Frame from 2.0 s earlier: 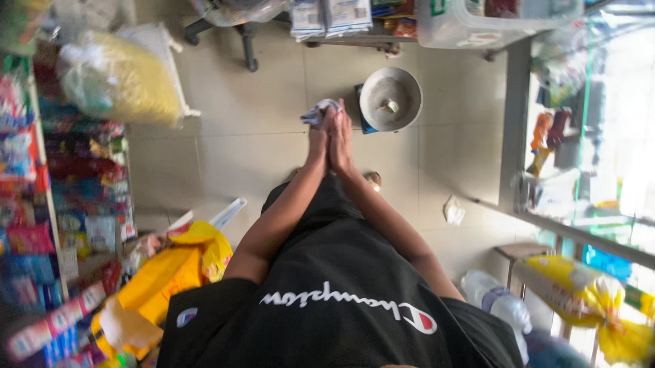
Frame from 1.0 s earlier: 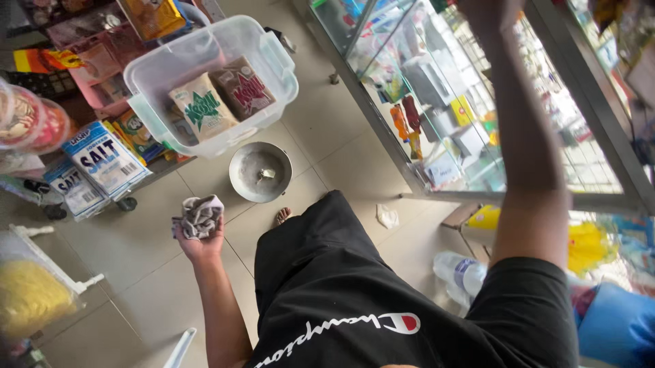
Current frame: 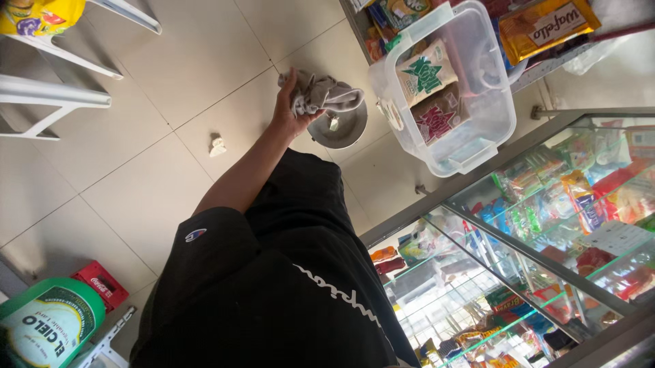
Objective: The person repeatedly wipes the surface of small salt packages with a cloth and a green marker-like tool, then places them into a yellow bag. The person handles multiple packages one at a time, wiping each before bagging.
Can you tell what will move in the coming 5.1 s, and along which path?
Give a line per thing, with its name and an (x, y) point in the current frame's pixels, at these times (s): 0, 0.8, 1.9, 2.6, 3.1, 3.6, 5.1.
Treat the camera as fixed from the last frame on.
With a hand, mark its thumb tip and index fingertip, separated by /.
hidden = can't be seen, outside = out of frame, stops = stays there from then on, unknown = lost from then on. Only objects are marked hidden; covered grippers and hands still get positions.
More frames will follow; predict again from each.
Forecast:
grey cloth: (325, 95) (323, 89) (316, 127) (345, 123) (346, 126) (348, 126) (353, 88)
green marker: hidden (457, 196) (397, 100) (440, 109) (442, 103) (445, 106) (442, 94)
black marker cap: hidden hidden (359, 99) (378, 115) (379, 118) (380, 116) (363, 47)
blue and white salt packet: (420, 85) (420, 85) (420, 85) (420, 85) (420, 85) (420, 85) (382, 36)
left hand: (291, 73)/(310, 81) (333, 105)/(345, 76) (363, 113)/(352, 102) (378, 122)/(371, 110) (377, 124)/(374, 112) (380, 123)/(373, 111) (374, 56)/(370, 56)
right hand: (616, 246)/(623, 251) (473, 208)/(482, 209) (377, 95)/(374, 101) (431, 86)/(436, 90) (431, 83)/(434, 88) (433, 84)/(435, 90) (426, 74)/(430, 79)

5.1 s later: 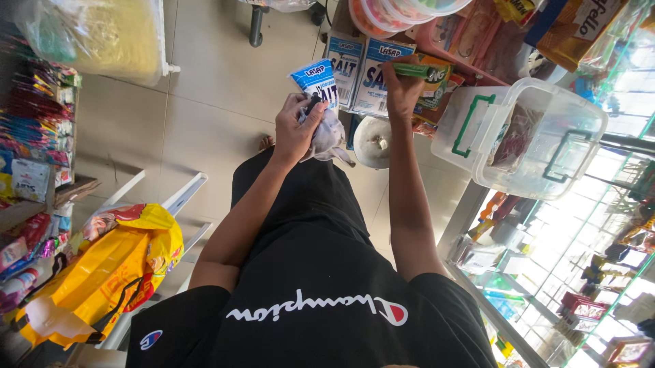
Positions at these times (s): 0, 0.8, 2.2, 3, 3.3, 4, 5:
grey cloth: (327, 139) (324, 141) (374, 137) (309, 172) (267, 196) (176, 267) (214, 191)
green marker: (411, 70) (415, 71) (446, 121) (341, 120) (290, 146) (142, 220) (219, 170)
black marker cap: (311, 104) (309, 106) (383, 104) (309, 138) (270, 162) (171, 239) hidden
blue and white salt packet: (318, 88) (314, 91) (381, 76) (252, 148) stops
left hand: (324, 106)/(323, 104) (322, 109)/(320, 107) (390, 109)/(387, 93) (318, 152)/(308, 135) (284, 170)/(263, 151) (151, 262)/(140, 255) (125, 213)/(125, 214)
right hand: (385, 65)/(392, 66) (393, 65)/(398, 67) (423, 105)/(431, 103) (321, 133)/(323, 129) (274, 159)/(274, 152) (147, 235)/(148, 227) (208, 188)/(215, 169)

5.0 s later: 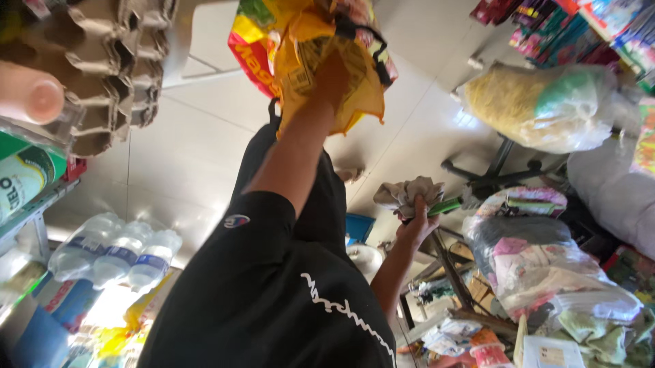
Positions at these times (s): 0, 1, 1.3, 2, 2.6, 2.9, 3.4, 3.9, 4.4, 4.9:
grey cloth: (407, 194) (423, 228) (432, 198) (526, 169) (532, 191) (544, 213) (549, 213) (527, 232) (497, 270) (515, 278)
green marker: (442, 208) (462, 237) (418, 202) (492, 159) (523, 196) (527, 234) (500, 175) (486, 196) (495, 270) (456, 233)
blue and white salt packet: hidden (374, 153) (414, 146) (445, 157) (463, 141) (441, 142) (470, 170) (450, 184) (467, 204) (450, 203)
left hand: (338, 75)/(334, 73) (361, 160)/(371, 147) (397, 137)/(413, 140) (446, 128)/(457, 143) (467, 126)/(466, 127) (459, 123)/(461, 133) (486, 150)/(501, 171) (470, 174)/(479, 191) (481, 186)/(486, 203) (447, 182)/(446, 198)
right hand: (420, 197)/(430, 194) (437, 226)/(444, 216) (417, 188)/(451, 180) (482, 160)/(495, 163) (488, 174)/(504, 169) (507, 200)/(515, 196) (503, 178)/(522, 186) (487, 195)/(498, 206) (490, 258)/(495, 275) (453, 222)/(469, 223)

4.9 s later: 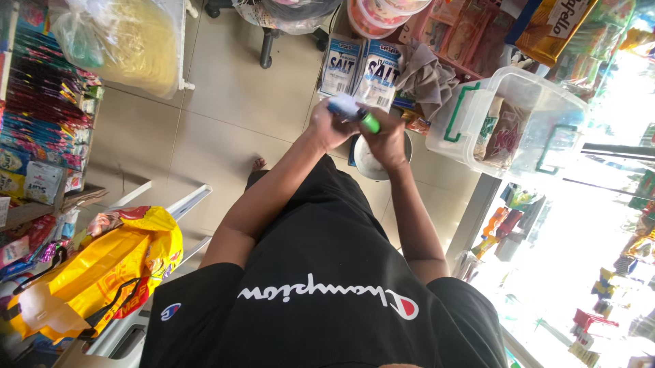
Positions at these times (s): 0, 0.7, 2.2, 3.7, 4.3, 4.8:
green marker: (367, 122) (414, 41) (409, 90) (412, 64) (415, 64) (416, 83)
black marker cap: hidden hidden (374, 103) (372, 111) (373, 111) (360, 89)
blue and white salt packet: (345, 107) (373, 80) (377, 73) stops
left hand: (333, 93)/(354, 94) (370, 72)/(362, 57) (384, 109)/(374, 104) (379, 117)/(372, 104) (380, 116)/(375, 102) (372, 98)/(364, 81)
right hand: (355, 123)/(360, 105) (394, 49)/(396, 44) (399, 88)/(392, 102) (390, 61)/(393, 61) (393, 60)/(396, 61) (397, 80)/(398, 79)

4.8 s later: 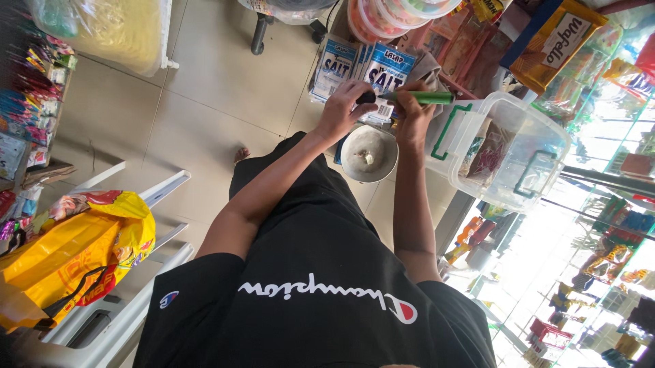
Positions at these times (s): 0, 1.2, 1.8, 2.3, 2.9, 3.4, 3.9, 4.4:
bunch of small salt packets: hidden hidden hidden hidden hidden hidden (123, 198) (113, 243)
left hand: (378, 109)/(371, 91) (237, 167)/(227, 158) (124, 259)/(102, 254) (147, 182)/(135, 179) (131, 168)/(127, 165) (127, 188)/(123, 186) (123, 204)/(119, 198) (153, 251)/(96, 248)
right hand: (403, 93)/(405, 92) (425, 83)/(444, 80) (336, 157)/(349, 138) (263, 189)/(264, 168) (280, 176)/(282, 162) (273, 176)/(277, 161) (255, 175)/(255, 162) (131, 249)/(119, 216)

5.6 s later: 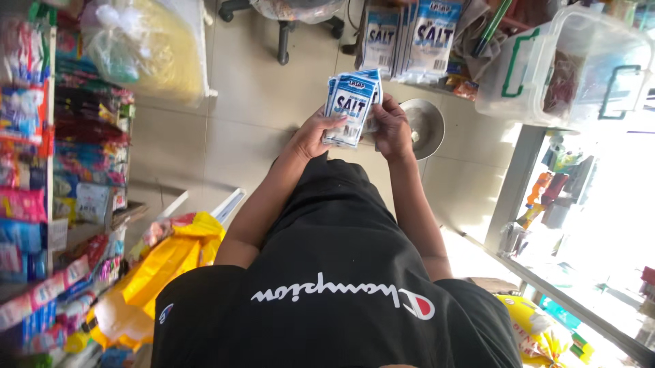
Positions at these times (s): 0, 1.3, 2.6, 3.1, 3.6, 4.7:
grey cloth: (477, 36) (477, 36) (443, 7) (395, 15) (298, 40) (417, 31)
bunch of small salt packets: (350, 107) (347, 61) (360, 52) (352, 64) (315, 66) (343, 69)
left hand: (342, 117)/(349, 105) (316, 43)/(353, 47) (342, 37)/(367, 42) (354, 63)/(357, 53) (313, 66)/(318, 50) (325, 50)/(359, 53)
right hand: (375, 106)/(372, 97) (412, 67)/(421, 53) (423, 62)/(427, 27) (414, 49)/(419, 30) (343, 25)/outside (435, 45)/(450, 31)

